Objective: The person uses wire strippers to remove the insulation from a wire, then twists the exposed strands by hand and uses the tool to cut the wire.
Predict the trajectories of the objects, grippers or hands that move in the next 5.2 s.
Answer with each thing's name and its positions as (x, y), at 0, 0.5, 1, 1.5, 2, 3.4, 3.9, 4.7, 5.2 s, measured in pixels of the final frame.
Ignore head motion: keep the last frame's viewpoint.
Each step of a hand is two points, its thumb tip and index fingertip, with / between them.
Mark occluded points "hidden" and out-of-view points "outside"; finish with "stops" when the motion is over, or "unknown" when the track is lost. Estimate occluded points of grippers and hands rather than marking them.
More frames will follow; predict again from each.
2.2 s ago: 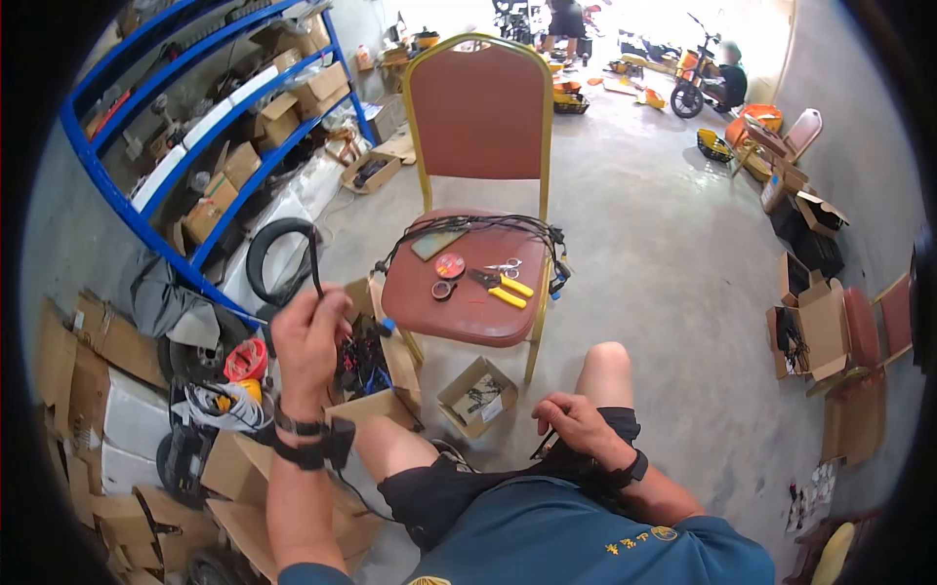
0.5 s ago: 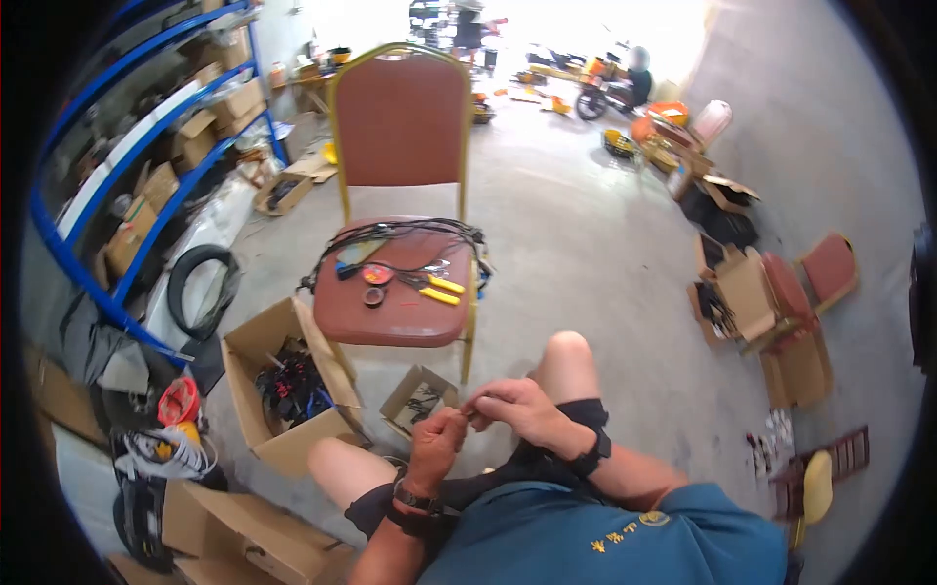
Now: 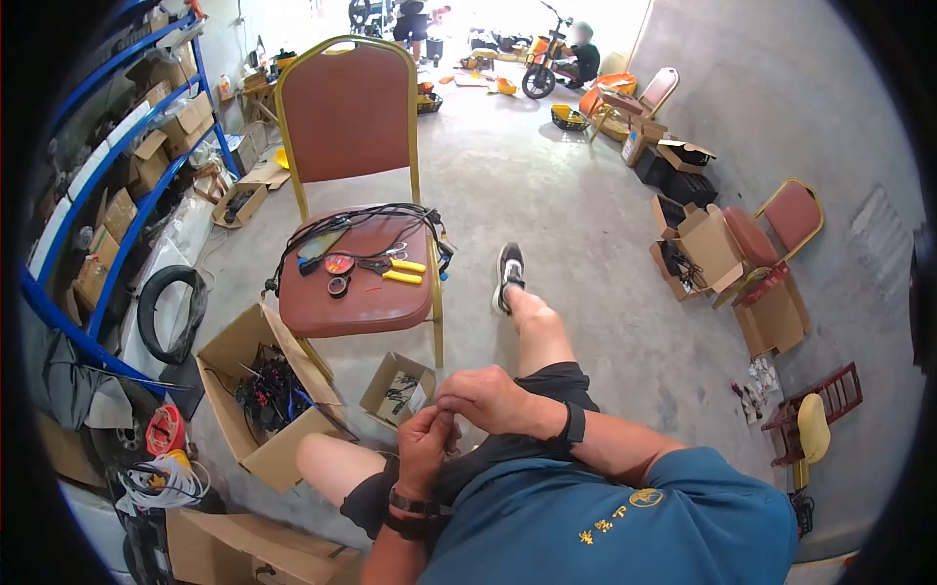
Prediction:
yellow-handled wire strippers: (389, 268) (389, 268) (389, 268) (389, 268) (384, 267) (403, 350) stops
black cable with yellow connector: (444, 414) (435, 398) (430, 384) (394, 341) (364, 343) (364, 366) (361, 357) (372, 363) (371, 364)
left hand: (447, 411)/(458, 414) (444, 399)/(455, 403) (440, 383)/(449, 388) (398, 347)/(403, 349) (365, 344)/(372, 341) (362, 353)/(372, 351) (362, 355)/(368, 352) (379, 359)/(385, 364) (380, 360)/(385, 360)
right hand: (445, 402)/(441, 394) (441, 392)/(431, 393) (435, 372)/(428, 369) (399, 319)/(394, 321) (399, 281)/(397, 266) (417, 368)/(411, 364) (416, 378)/(403, 370) (426, 371)/(413, 358) (427, 368)/(414, 354)

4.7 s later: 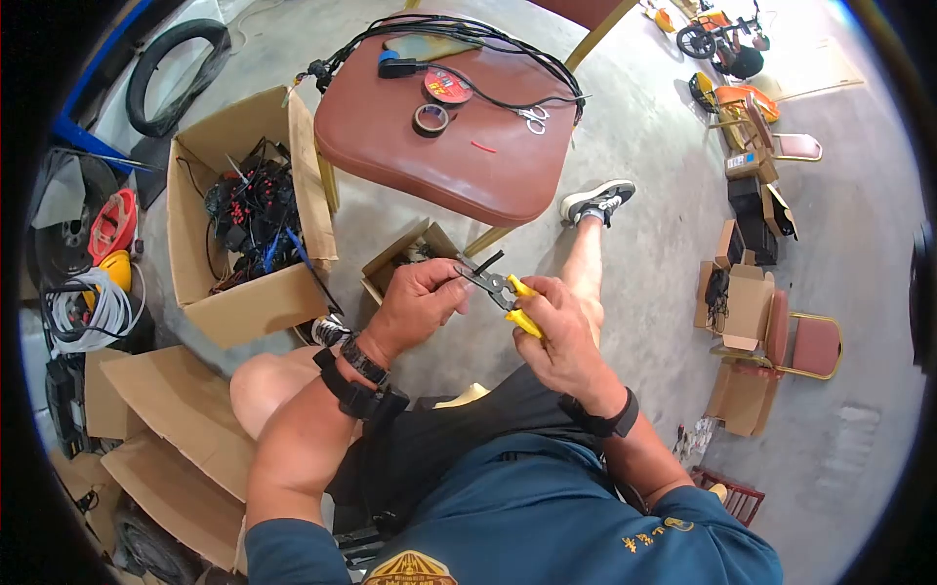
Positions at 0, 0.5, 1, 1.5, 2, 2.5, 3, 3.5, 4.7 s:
left hand: (467, 283)/(471, 294) (473, 291)/(479, 293) (470, 286)/(474, 290) (465, 282)/(467, 292) (467, 284)/(469, 288) (466, 274)/(464, 268) (471, 284)/(473, 279) (464, 298)/(471, 298) (468, 283)/(474, 280)
right hand: (526, 334)/(519, 307) (532, 334)/(527, 308) (525, 331)/(522, 306) (515, 332)/(515, 316) (505, 333)/(507, 294) (494, 323)/(503, 285) (511, 317)/(512, 265) (516, 306)/(510, 255) (512, 316)/(508, 269)

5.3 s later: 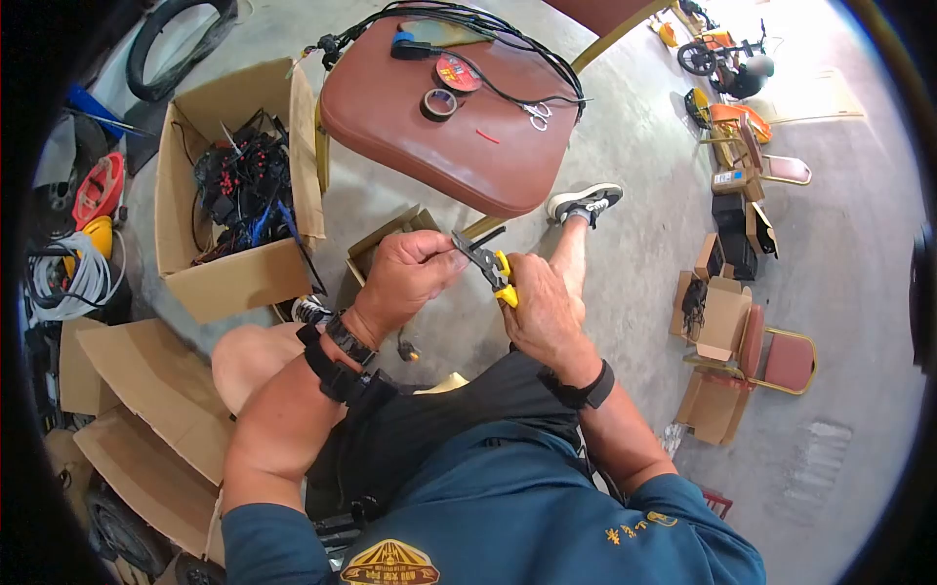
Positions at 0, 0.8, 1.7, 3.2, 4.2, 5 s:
black cable with yellow connector: (432, 263) (432, 277) (437, 266) (448, 274) (440, 265) (448, 258)
left hand: (462, 257)/(467, 261) (470, 272)/(472, 277) (460, 266)/(471, 268) (477, 281)/(477, 287) (463, 271)/(469, 272) (457, 263)/(462, 256)
right hand: (502, 298)/(509, 268) (515, 293)/(514, 248) (518, 289)/(515, 257) (509, 293)/(503, 246) (518, 293)/(517, 261) (526, 286)/(526, 243)

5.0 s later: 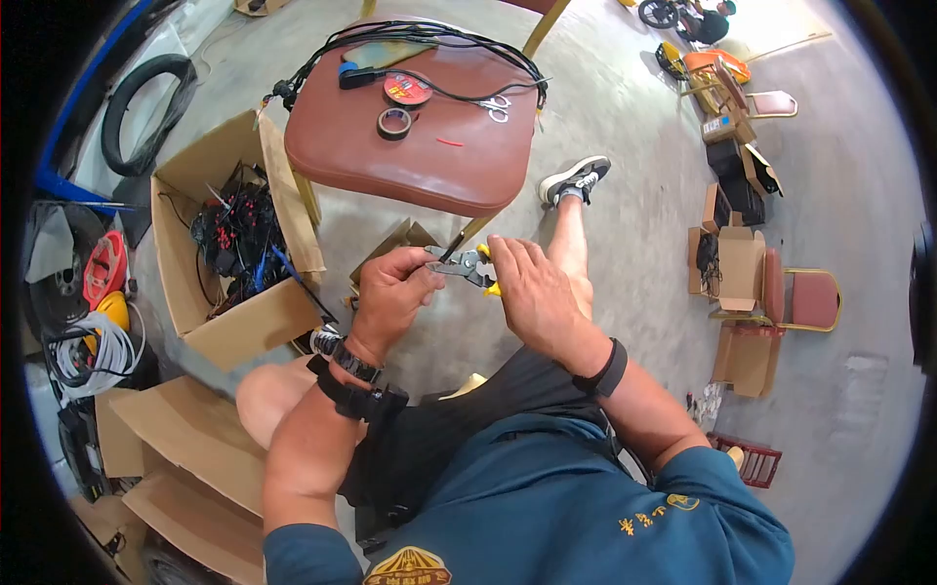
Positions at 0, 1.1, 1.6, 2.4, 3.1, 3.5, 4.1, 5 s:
yellow-handled wire strippers: (476, 269) (471, 264) (472, 269) (494, 295) (535, 343) (531, 343) (532, 358) (559, 404)
black cable with yellow connector: (427, 269) (427, 269) (426, 272) (454, 291) (515, 367) (503, 354) (497, 347) (402, 350)
left hand: (437, 272)/(441, 264) (437, 267)/(437, 260) (438, 268)/(441, 266) (476, 293)/(479, 290) (529, 369)/(526, 364) (519, 347)/(518, 349) (508, 348)/(508, 349) (414, 353)/(413, 343)
right hand: (509, 279)/(499, 238) (509, 281)/(500, 238) (508, 283)/(502, 263) (513, 307)/(504, 274) (551, 342)/(549, 312) (540, 354)/(544, 319) (528, 393)/(523, 343) (550, 415)/(535, 376)

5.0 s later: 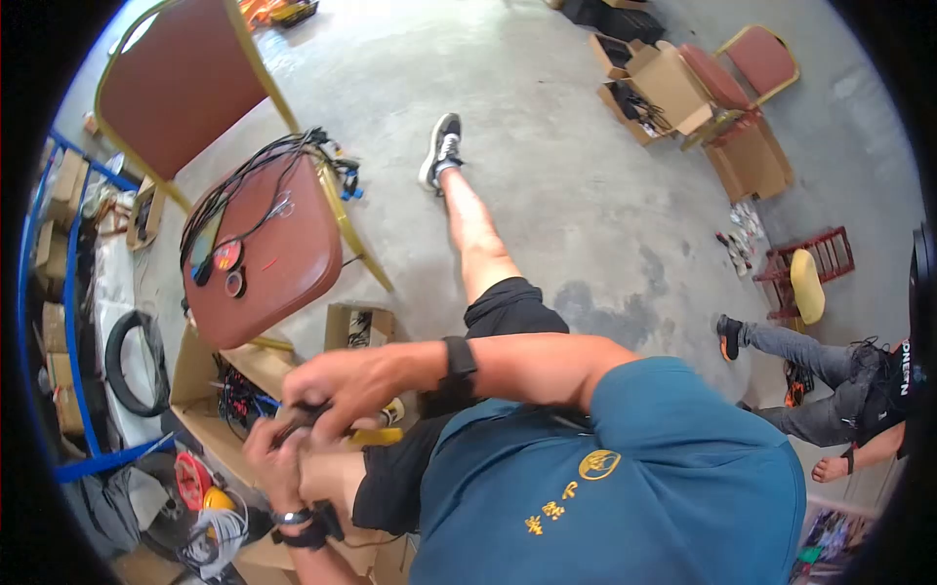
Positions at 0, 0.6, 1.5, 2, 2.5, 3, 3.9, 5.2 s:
yellow-handled wire strippers: (351, 430) (338, 474) (345, 476) (351, 472) (319, 470) (344, 463) (361, 482) (369, 434)
black cable with yellow connector: (286, 434) (304, 478) (327, 520) (327, 518) (294, 501) (325, 501) (323, 515) (330, 508)
left hand: (296, 431)/(288, 427) (292, 506)/(309, 517) (291, 506)/(311, 510) (293, 505)/(312, 509) (298, 521)/(296, 525) (311, 522)/(299, 532) (266, 504)/(280, 505) (277, 503)/(285, 498)
right hand: (331, 445)/(311, 423) (349, 546)/(336, 536) (360, 534)/(334, 533) (366, 533)/(348, 526) (302, 473)/(292, 468) (357, 476)/(343, 473) (375, 503)/(366, 493) (400, 506)/(381, 496)

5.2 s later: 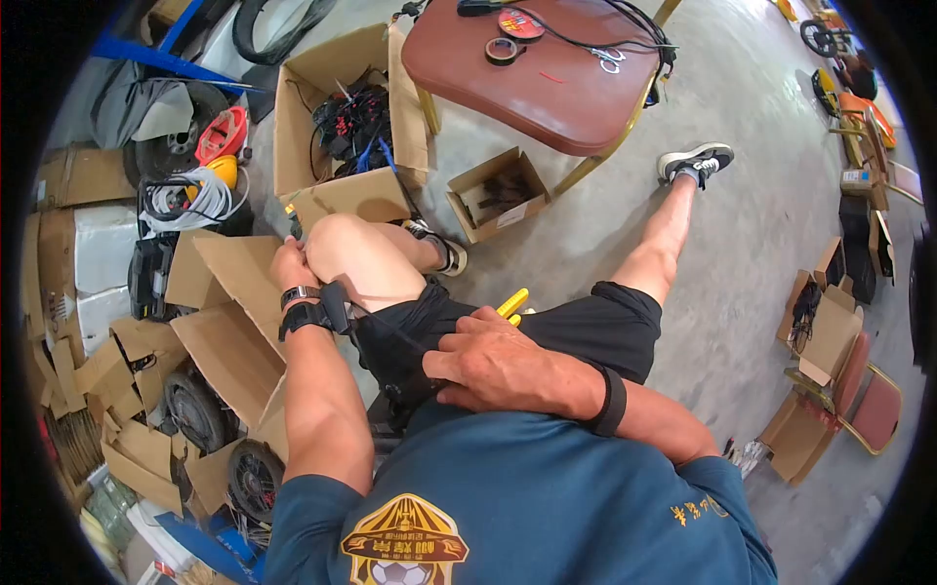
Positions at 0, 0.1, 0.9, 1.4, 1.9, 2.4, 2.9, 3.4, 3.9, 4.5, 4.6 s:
yellow-handled wire strippers: (502, 314) (506, 313) (530, 312) (470, 304) (470, 277) (514, 320) (526, 381) (544, 274) (497, 278) (474, 277) (473, 276)
black cable with yellow connector: (348, 304) (349, 303) (364, 300) (358, 301) (374, 296) (361, 289) (364, 277) (409, 245) (406, 257) (414, 277) (415, 278)
left hand: (288, 236)/(299, 239) (287, 235)/(297, 238) (265, 243)/(279, 244) (262, 259)/(276, 259) (313, 280)/(302, 272) (374, 292)/(370, 284) (385, 270)/(381, 243) (437, 230)/(432, 210) (434, 244)/(431, 230) (446, 264)/(445, 249) (448, 265)/(445, 252)
right hand: (450, 395)/(447, 373) (450, 396)/(448, 372) (514, 335)/(514, 311) (457, 319)/(456, 294) (451, 295)/(446, 284) (483, 282)/(485, 275) (477, 376)/(456, 330) (540, 305)/(516, 262) (493, 313)/(483, 310) (485, 316)/(477, 311) (483, 315)/(477, 309)

